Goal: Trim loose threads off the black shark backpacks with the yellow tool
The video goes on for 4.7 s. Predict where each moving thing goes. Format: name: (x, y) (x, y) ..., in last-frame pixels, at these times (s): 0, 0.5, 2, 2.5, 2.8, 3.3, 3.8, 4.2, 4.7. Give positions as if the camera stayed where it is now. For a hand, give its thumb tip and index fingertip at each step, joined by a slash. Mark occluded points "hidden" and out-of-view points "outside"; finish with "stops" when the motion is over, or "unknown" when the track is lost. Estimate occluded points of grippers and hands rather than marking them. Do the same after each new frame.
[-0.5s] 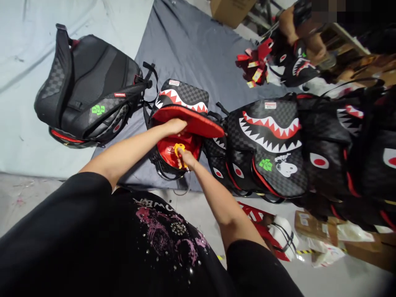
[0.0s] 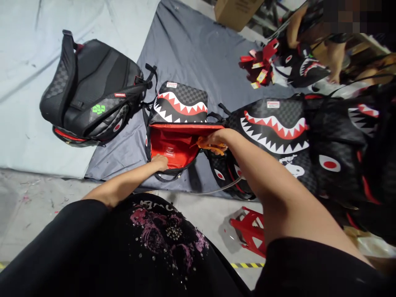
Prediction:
yellow air blow gun: (193, 150) (211, 150) (286, 184) (231, 178) (206, 175) (173, 172) (175, 142) (186, 149) (190, 145)
black shark backpack: (179, 128) (179, 129) (203, 140) (320, 161) (324, 148) stops
black shark backpack: (93, 91) (93, 91) (93, 91) (93, 91) (93, 91) (97, 107) (145, 134) (163, 151) (166, 151)
left hand: (175, 165)/(167, 164) (169, 169)/(166, 169) (176, 147)/(173, 144) (303, 178)/(282, 162) (201, 147)/(199, 136) (86, 102)/(60, 90) (125, 121)/(124, 114) (134, 129)/(142, 146) (137, 141)/(142, 154)

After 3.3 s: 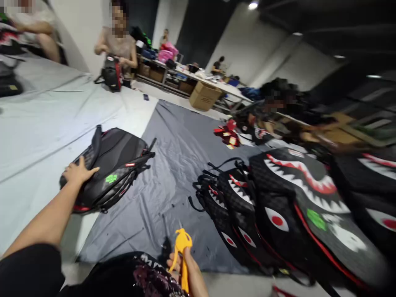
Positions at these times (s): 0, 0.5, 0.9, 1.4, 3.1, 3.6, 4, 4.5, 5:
yellow air blow gun: (183, 245) (183, 210) (192, 216) (196, 212) outside (161, 270) (174, 270) (172, 272) (176, 283)
black shark backpack: (108, 169) (147, 191) (167, 215) (172, 220) (179, 222) (174, 220) (174, 214) (175, 212) hidden
left hand: (102, 167)/(83, 157) (134, 185)/(132, 177) (142, 193)/(149, 211) (143, 204)/(147, 219) (144, 208)/(144, 205) (151, 209)/(159, 220) (149, 204)/(159, 222) (147, 200)/(158, 216) unknown
right hand: (191, 242)/(180, 247) (183, 212)/(180, 219) (196, 212)/(197, 218) (198, 214)/(197, 218) outside (159, 284)/(162, 288) (171, 276)/(174, 281) (171, 268)/(174, 272) (171, 285)/(173, 292)

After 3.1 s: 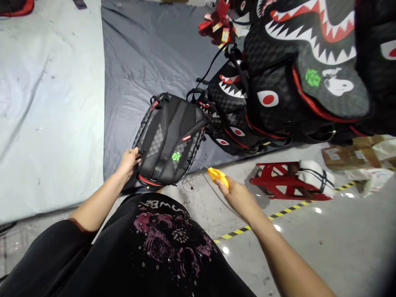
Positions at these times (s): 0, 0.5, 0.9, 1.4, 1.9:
yellow air blow gun: (217, 176) (172, 180) (182, 177) (181, 178) (186, 182)
left hand: (138, 147)/(138, 145) (146, 146)/(157, 151) (142, 142)/(157, 152) (139, 140)/(155, 148) unknown
right hand: (217, 180)/(219, 183) (173, 187)/(177, 188) (181, 180)/(184, 182) (180, 176)/(183, 178) (182, 184)/(185, 187)

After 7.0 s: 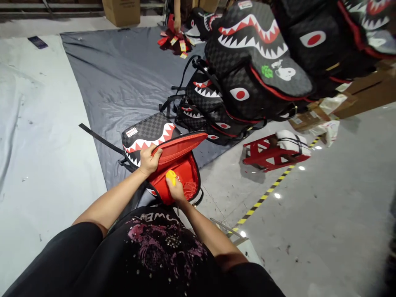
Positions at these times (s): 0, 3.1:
black shark backpack: (162, 157) (159, 136)
left hand: (161, 147)/(154, 156) (170, 158)/(164, 147)

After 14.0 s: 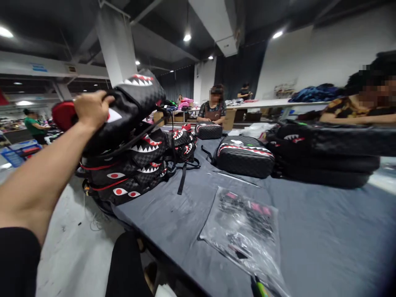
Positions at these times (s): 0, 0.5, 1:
black shark backpack: (118, 111) (147, 186) (170, 245)
black and yellow-green thread snips: (259, 286) (215, 229) (282, 262)

